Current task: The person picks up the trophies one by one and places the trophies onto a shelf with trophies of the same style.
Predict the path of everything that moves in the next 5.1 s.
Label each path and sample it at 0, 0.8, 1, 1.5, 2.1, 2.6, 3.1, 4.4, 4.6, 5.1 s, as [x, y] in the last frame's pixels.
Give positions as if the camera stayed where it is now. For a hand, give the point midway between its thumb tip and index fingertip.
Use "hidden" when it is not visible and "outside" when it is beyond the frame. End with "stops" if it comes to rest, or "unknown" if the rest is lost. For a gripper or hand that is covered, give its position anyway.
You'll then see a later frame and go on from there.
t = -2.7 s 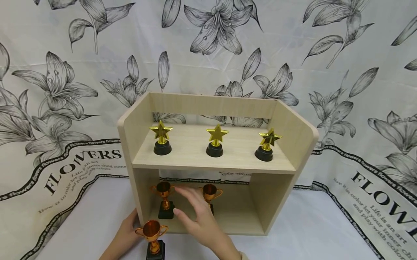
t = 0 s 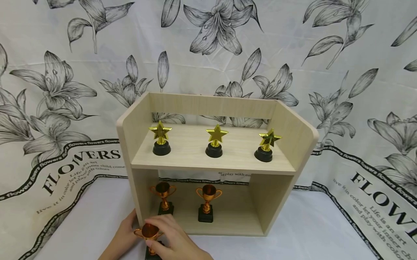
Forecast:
bronze cup trophy with black base: [152, 240] [155, 239] [156, 239] [156, 239] [158, 238] [160, 234] [163, 232] [180, 227] [184, 227] [195, 226]
right hand: [153, 229] [156, 226] [157, 225] [157, 226] [158, 224] [161, 221] [165, 216] [183, 212] [187, 212] [197, 211]

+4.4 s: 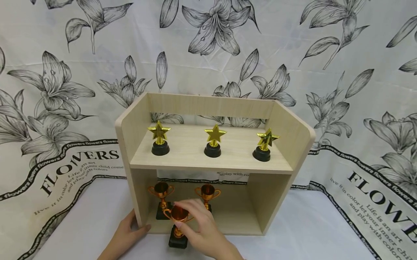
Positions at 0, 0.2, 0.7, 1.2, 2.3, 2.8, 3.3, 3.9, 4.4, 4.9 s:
bronze cup trophy with black base: [179, 227] [183, 227] [194, 225] [206, 222] [226, 214] [234, 210] [240, 207] stops
right hand: [182, 212] [186, 212] [196, 210] [209, 208] [231, 200] [239, 195] [245, 193] [247, 192] stops

